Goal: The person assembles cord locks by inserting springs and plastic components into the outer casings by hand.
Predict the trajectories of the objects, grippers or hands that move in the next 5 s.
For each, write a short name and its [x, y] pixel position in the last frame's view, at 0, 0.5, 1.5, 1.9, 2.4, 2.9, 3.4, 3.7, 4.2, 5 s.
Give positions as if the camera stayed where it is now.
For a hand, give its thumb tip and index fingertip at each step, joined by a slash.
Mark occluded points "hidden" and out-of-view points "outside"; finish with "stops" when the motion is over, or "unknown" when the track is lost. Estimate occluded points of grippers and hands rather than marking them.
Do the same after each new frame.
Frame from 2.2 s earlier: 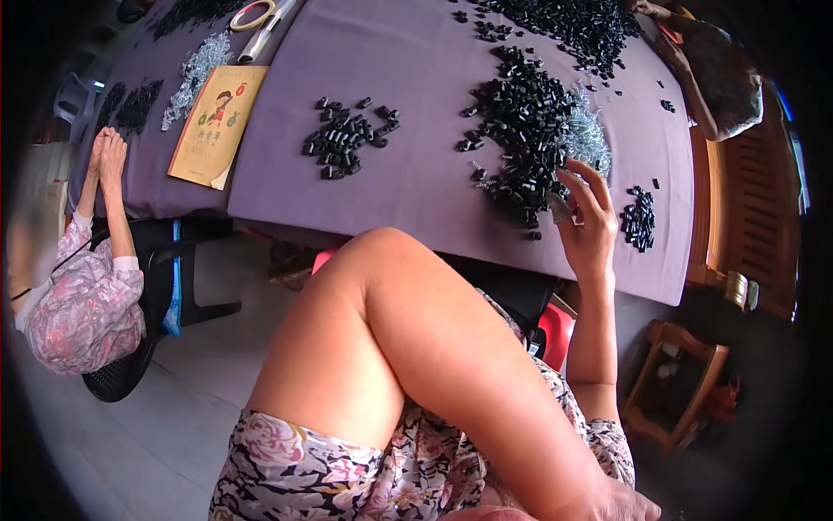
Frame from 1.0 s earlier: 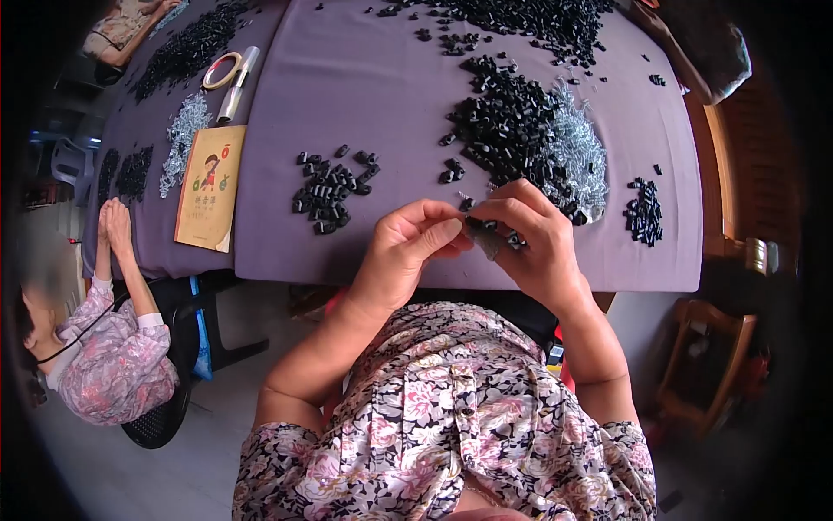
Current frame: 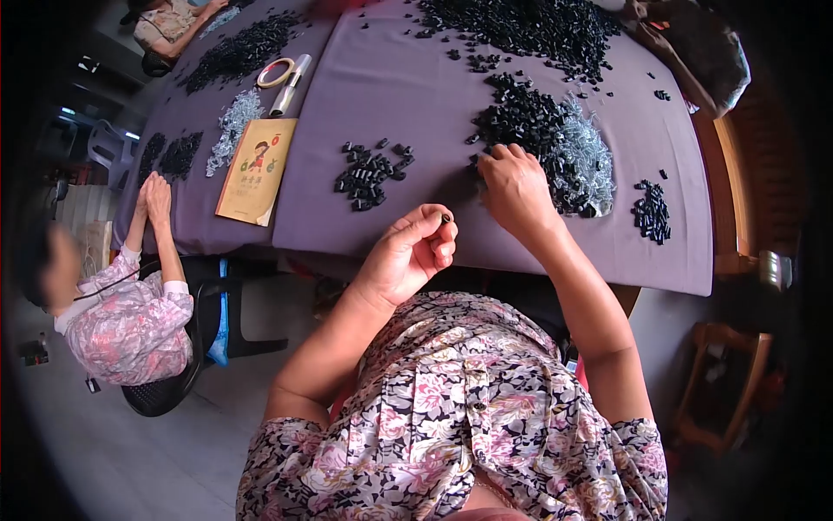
black plastic cord lock casing: [446, 218] [456, 214] [492, 267] [479, 240] [471, 221] [458, 210] stops
small metal spring: hidden [480, 204] [496, 262] hidden hidden hidden hidden hidden hidden hidden
left hand: [431, 215]/[441, 217] [445, 219]/[450, 211] [486, 266]/[491, 254] [477, 244]/[478, 231] [467, 222]/[472, 210] [453, 209]/[460, 208] [456, 209]/[462, 208] stops
right hand: [486, 186]/[487, 172] [495, 213]/[489, 204] [505, 268]/[492, 245] [492, 250]/[488, 236] [485, 233]/[475, 211] [505, 174]/[498, 161] [508, 171]/[502, 158] [495, 170]/[492, 165] [501, 184]/[491, 170] [496, 179]/[491, 170]

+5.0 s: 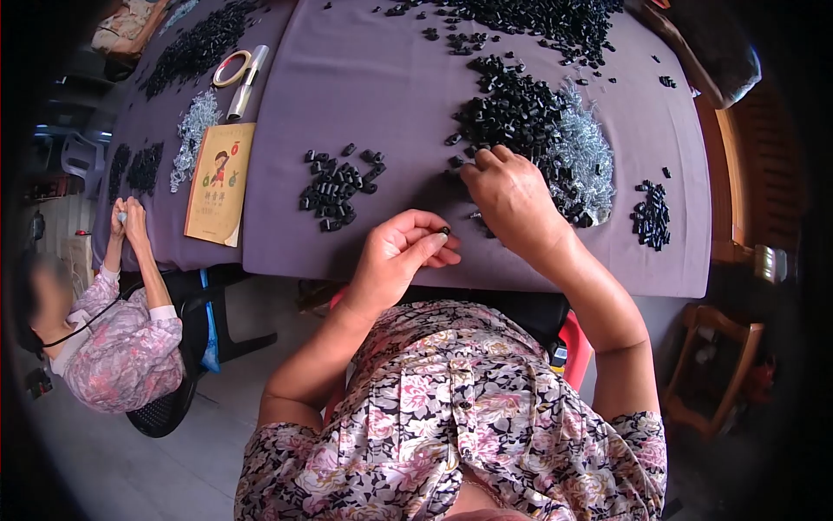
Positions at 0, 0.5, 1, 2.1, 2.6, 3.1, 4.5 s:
black plastic cord lock casing: [444, 231] [446, 233] [463, 231] [464, 230] [467, 231] hidden hidden
small metal spring: hidden [465, 208] [464, 226] hidden hidden hidden hidden
left hand: [438, 234]/[446, 228] [440, 236]/[448, 228] [457, 238]/[464, 227] [462, 235]/[469, 230] [458, 234]/[471, 226] [452, 235]/[472, 234] [470, 248]/[489, 256]
right hand: [480, 190]/[475, 180] [475, 215]/[474, 200] [476, 235]/[473, 223] [480, 242]/[471, 222] [483, 247]/[475, 222] [469, 261]/[462, 210] [484, 274]/[468, 229]

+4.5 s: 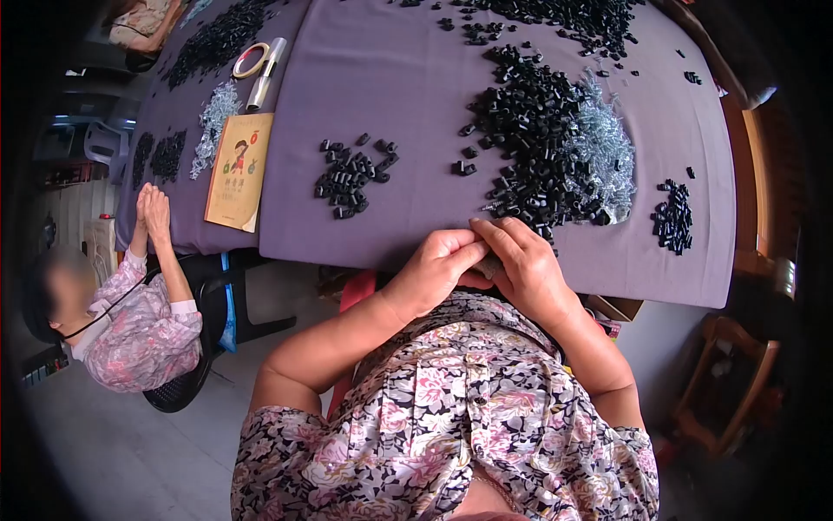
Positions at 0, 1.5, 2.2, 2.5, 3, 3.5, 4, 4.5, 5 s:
black plastic cord lock casing: hidden [482, 241] [492, 243] [490, 242] [498, 236] hidden hidden hidden hidden
right hand: [495, 268]/[478, 221] [502, 256]/[489, 239] [504, 254]/[503, 236] [504, 251]/[500, 234] [512, 256]/[505, 228] [497, 258]/[493, 211] [498, 260]/[492, 217] [490, 264]/[487, 219] [491, 257]/[485, 211]

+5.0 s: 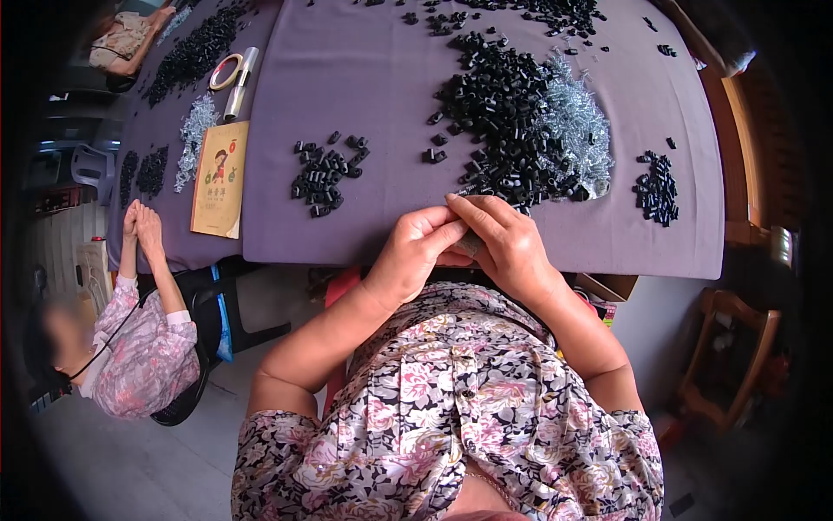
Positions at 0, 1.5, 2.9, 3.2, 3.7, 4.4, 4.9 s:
left hand: [457, 220]/[474, 221] [463, 222]/[479, 232] [457, 222]/[477, 231] [453, 229]/[474, 234] [450, 237]/[470, 243] stops
right hand: [467, 241]/[455, 195] [472, 251]/[472, 220] [464, 252]/[472, 230] [464, 255]/[465, 233] [464, 262]/[462, 238] stops

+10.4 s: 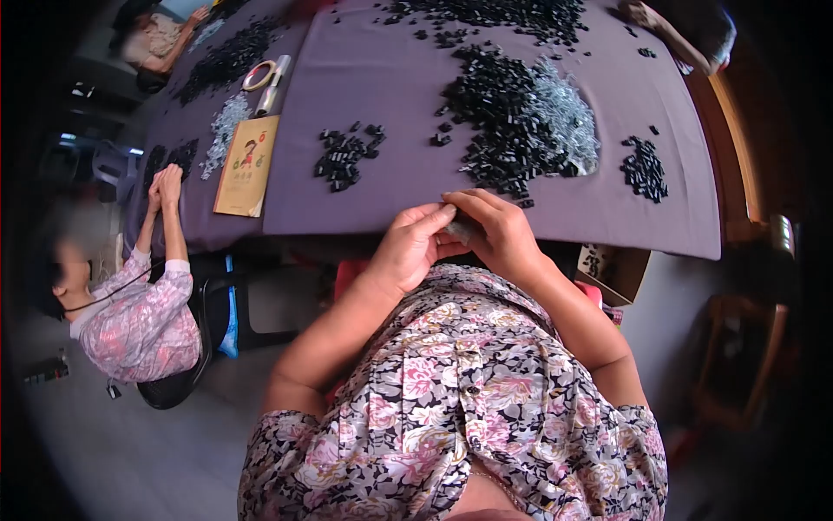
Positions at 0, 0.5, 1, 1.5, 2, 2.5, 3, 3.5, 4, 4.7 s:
black plastic cord lock casing: [442, 141] [442, 141] [442, 141] [444, 141] [439, 152] [446, 155] stops
left hand: [446, 205]/[465, 209] [455, 197]/[470, 209] [386, 142]/[386, 129] [442, 147]/[444, 132] [433, 157]/[437, 144] [433, 161]/[437, 149] [438, 165]/[443, 152] [439, 166]/[446, 152] [447, 168]/[452, 151] [441, 169]/[444, 150]
right hand: [459, 229]/[450, 196] [467, 214]/[452, 185] [530, 170]/[523, 137] [478, 211]/[468, 184] [483, 198]/[474, 167] [491, 182]/[482, 155] [489, 160]/[482, 143] [486, 159]/[483, 146] [504, 190]/[495, 160] [474, 155]/[466, 143]

